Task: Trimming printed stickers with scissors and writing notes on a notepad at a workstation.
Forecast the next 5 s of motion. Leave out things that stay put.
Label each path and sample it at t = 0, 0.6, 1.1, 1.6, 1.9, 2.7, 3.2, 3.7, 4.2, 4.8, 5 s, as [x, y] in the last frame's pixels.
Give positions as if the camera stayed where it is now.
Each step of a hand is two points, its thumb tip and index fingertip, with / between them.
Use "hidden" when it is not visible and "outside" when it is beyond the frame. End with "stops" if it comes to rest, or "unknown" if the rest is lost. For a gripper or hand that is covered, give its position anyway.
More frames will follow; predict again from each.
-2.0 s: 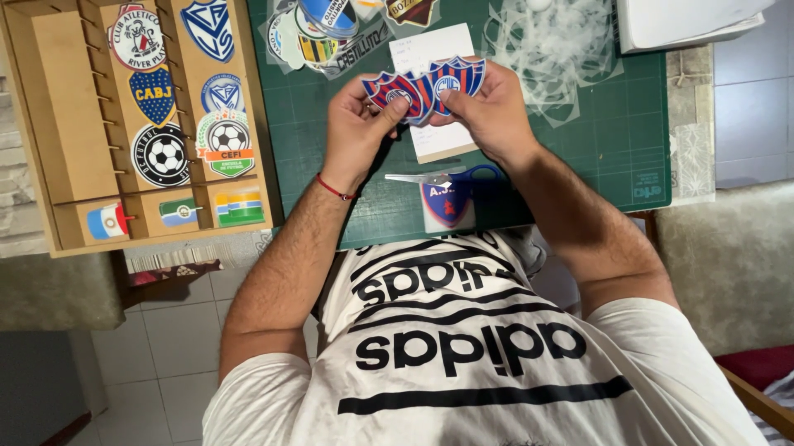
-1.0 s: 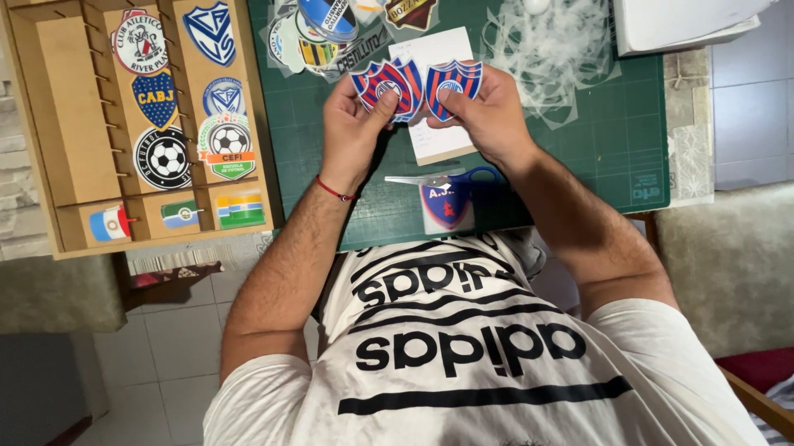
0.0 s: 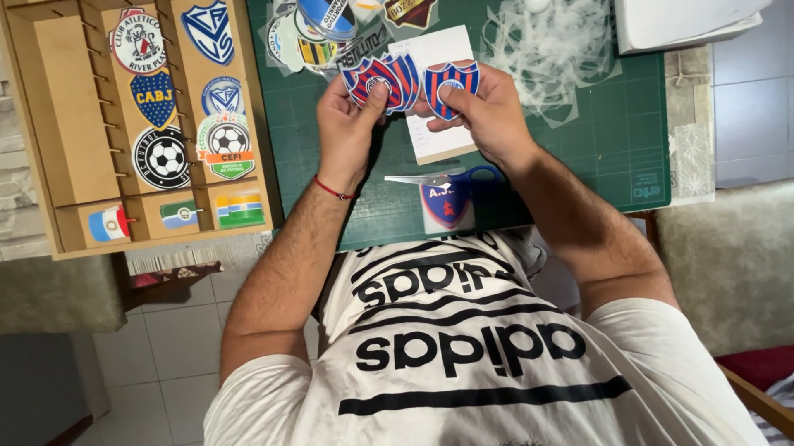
stack of red and blue striped shield stickers: [407, 87] [421, 99] [409, 85] [409, 97] [406, 99] [414, 116] [412, 115] [401, 103] [388, 97] stops
orange ballpoint pen: hidden hidden hidden [511, 102] [511, 102] [511, 102] [511, 102] [511, 102] [512, 134] [510, 146] [499, 145]
left hand: [382, 85]/[376, 78] [412, 110]/[408, 90] [381, 84]/[378, 77] [399, 96]/[393, 80] [402, 97]/[392, 86] [415, 110]/[413, 79] [411, 107]/[410, 69] [404, 106]/[385, 54] [390, 96]/[378, 73] [390, 94]/[383, 81] [392, 95]/[387, 84]
right hand: [437, 89]/[432, 73] [426, 105]/[431, 83] [439, 84]/[432, 78] [444, 87]/[427, 82] [436, 105]/[410, 82] [428, 146]/[424, 65] [428, 147]/[438, 100] [453, 100]/[449, 70] [526, 149]/[504, 141] [462, 148]/[459, 142] [445, 144]/[443, 136]

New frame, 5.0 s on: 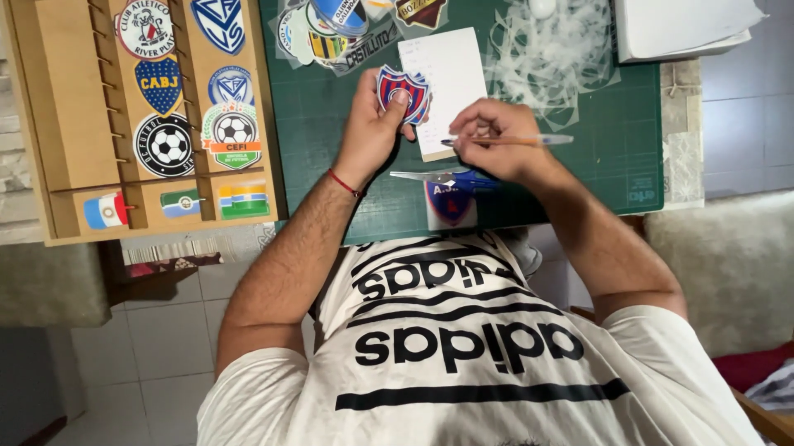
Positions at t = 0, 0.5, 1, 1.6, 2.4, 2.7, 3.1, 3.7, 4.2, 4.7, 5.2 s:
stack of red and blue striped shield stickers: [403, 95] [409, 98] [410, 97] [410, 96] [409, 96] [411, 95] [418, 96] [444, 131] [446, 144] [443, 158] [448, 156]
orange ballpoint pen: [509, 141] [499, 150] [495, 150] [498, 148] [496, 147] [499, 127] [486, 106] [514, 103] stops
left hand: [404, 89]/[398, 79] [412, 93]/[405, 88] [413, 93]/[406, 89] [412, 93]/[405, 88] [409, 94]/[404, 82] [408, 94]/[406, 82] [413, 98]/[407, 73] [437, 134]/[431, 86] [440, 144]/[445, 92] [447, 161]/[446, 109] [447, 159]/[451, 112]
right hand: [454, 140]/[452, 132] [454, 148]/[453, 148] [452, 147]/[453, 146] [455, 145]/[455, 145] [464, 125]/[462, 118] [494, 117]/[472, 91] [484, 118]/[463, 100] [450, 169]/[470, 118] [454, 165]/[468, 121] [464, 159]/[465, 145] [468, 162]/[476, 143]

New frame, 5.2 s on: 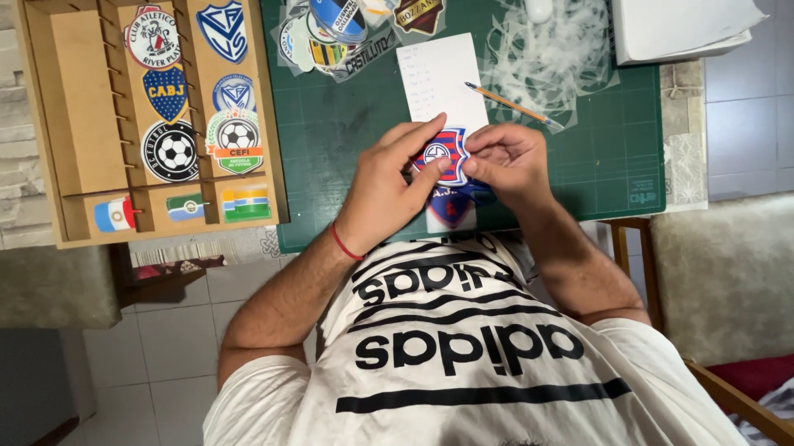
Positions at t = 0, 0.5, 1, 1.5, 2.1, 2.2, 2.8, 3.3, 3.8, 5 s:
stack of red and blue striped shield stickers: [442, 157] [442, 154] [409, 158] [203, 48] [229, 66] [230, 65] [232, 62] [233, 65] stops
blue-handled scissors: [474, 190] [474, 190] [474, 190] [474, 190] [474, 190] [474, 190] [474, 190] [474, 190] [449, 180] [529, 144]
left hand: [442, 160]/[444, 114] [454, 181]/[447, 121] [387, 159]/[398, 155] [191, 47]/[165, 31] [205, 64]/[211, 64] [201, 64]/[202, 58] [212, 62]/[203, 58] [194, 33]/[192, 43] [398, 141]/[391, 123] [434, 199]/[420, 164]
right hand: [465, 164]/[474, 144] [461, 157]/[465, 142] [437, 163]/[439, 147] [480, 151]/[483, 130] [484, 154]/[486, 138] [485, 155]/[485, 144] [483, 170]/[485, 159] [495, 165]/[498, 147] [463, 199]/[463, 169] [513, 165]/[512, 158]

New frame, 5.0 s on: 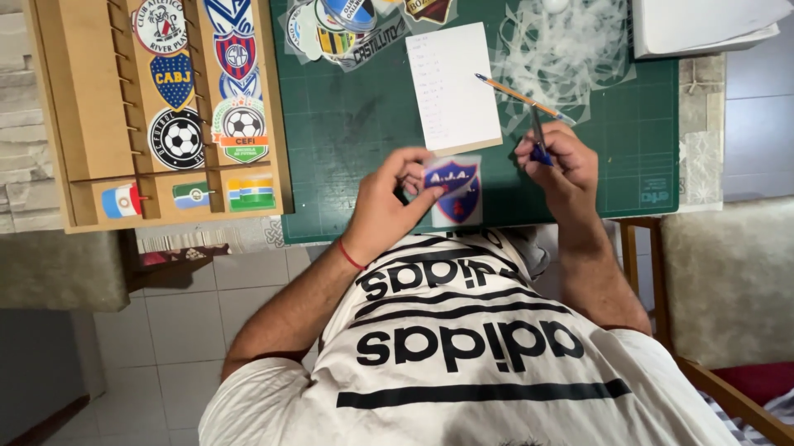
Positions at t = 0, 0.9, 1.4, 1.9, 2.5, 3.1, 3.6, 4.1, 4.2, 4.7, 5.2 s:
orange ballpoint pen: [524, 98] [524, 98] [424, 94] [403, 79] [489, 108] [513, 103] [534, 126] [630, 106] [619, 113] stops
blue-handled scissors: [540, 139] [516, 100] [522, 109] [521, 77] [706, 95] [696, 123] [604, 147] [654, 113] [644, 115] [628, 140] [533, 173]
white notepad: [453, 88] [453, 88] [452, 92] [455, 86] [573, 91] [610, 131] stops
blue A.J.A. shield sticker: [452, 188] [387, 159] [386, 149] [386, 149] [386, 149] [386, 149] [386, 149] [401, 151] [396, 157] [397, 155] [429, 128]
left hand: [440, 193]/[427, 156] [392, 159]/[358, 121] [425, 114]/[439, 131] [432, 109]/[413, 108] [517, 134]/[506, 114] [502, 119]/[515, 132] [542, 137]/[539, 124] [391, 144]/[373, 113] [397, 173]/[370, 128] [391, 166]/[382, 143] [428, 139]/[398, 86]
right hand: [523, 159]/[522, 153] [544, 112]/[541, 113] [482, 127]/[506, 131] [490, 100]/[509, 100] [611, 112]/[659, 109] [650, 133]/[678, 137] [527, 163]/[567, 172] [628, 134]/[643, 136] [628, 138]/[637, 138] [608, 139]/[613, 129] [487, 190]/[502, 191]

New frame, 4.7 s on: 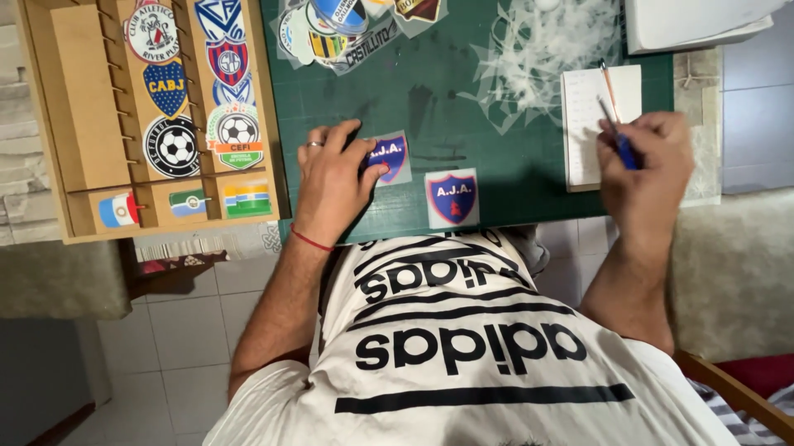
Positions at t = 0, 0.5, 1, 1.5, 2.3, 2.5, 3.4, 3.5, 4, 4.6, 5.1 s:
blue-handled scissors: [619, 136] [525, 171] [497, 150] [502, 153] [452, 129] [453, 131] [454, 134] [454, 135] [455, 135] [463, 132] [464, 132]
blue A.J.A. shield sticker: [386, 159] [413, 132] [409, 65] [395, 73] [397, 71] [396, 71] [385, 73] [385, 73] [382, 71] [398, 84] [387, 87]
left hand: [383, 168]/[373, 145] [418, 140]/[387, 88] [418, 69]/[410, 38] [425, 83]/[424, 68] [442, 98]/[433, 94] [443, 98]/[435, 96] [436, 93]/[435, 90] [437, 93]/[436, 89] [434, 93]/[433, 86] [432, 90]/[435, 109] [432, 88]/[418, 123]
right hand: [599, 136]/[605, 126] [479, 190]/[494, 190] [487, 180]/[463, 148] [466, 177]/[475, 163] [447, 169]/[448, 179] [448, 169]/[448, 175] [449, 167]/[443, 138] [450, 167]/[444, 139] [450, 168]/[446, 144] [456, 172]/[451, 133] [456, 170]/[451, 139]

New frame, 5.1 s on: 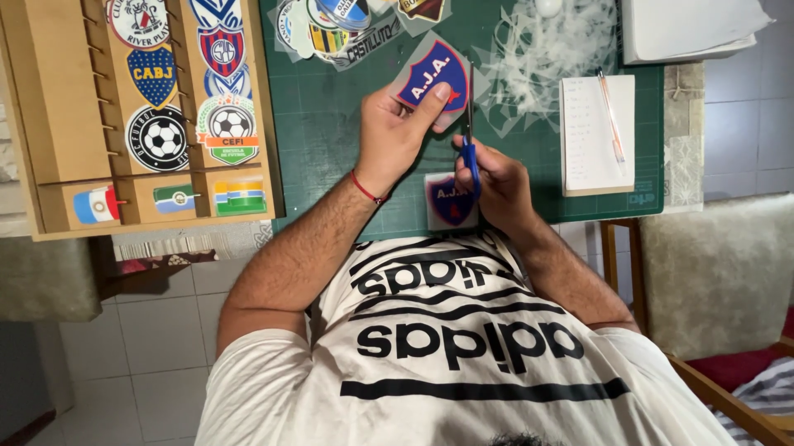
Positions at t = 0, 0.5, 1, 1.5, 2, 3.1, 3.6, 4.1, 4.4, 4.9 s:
blue A.J.A. shield sticker: [433, 81] [431, 79] [428, 76] [447, 82] [445, 83] [439, 81] [450, 93] [445, 85] [442, 80] [411, 62]
left hand: [448, 86]/[430, 122] [443, 87]/[440, 107] [439, 86]/[434, 86] [449, 90]/[453, 84] [446, 89]/[450, 79] [441, 88]/[444, 77] [450, 97]/[451, 87] [443, 90]/[443, 82] [439, 88]/[440, 89] [414, 69]/[409, 51]

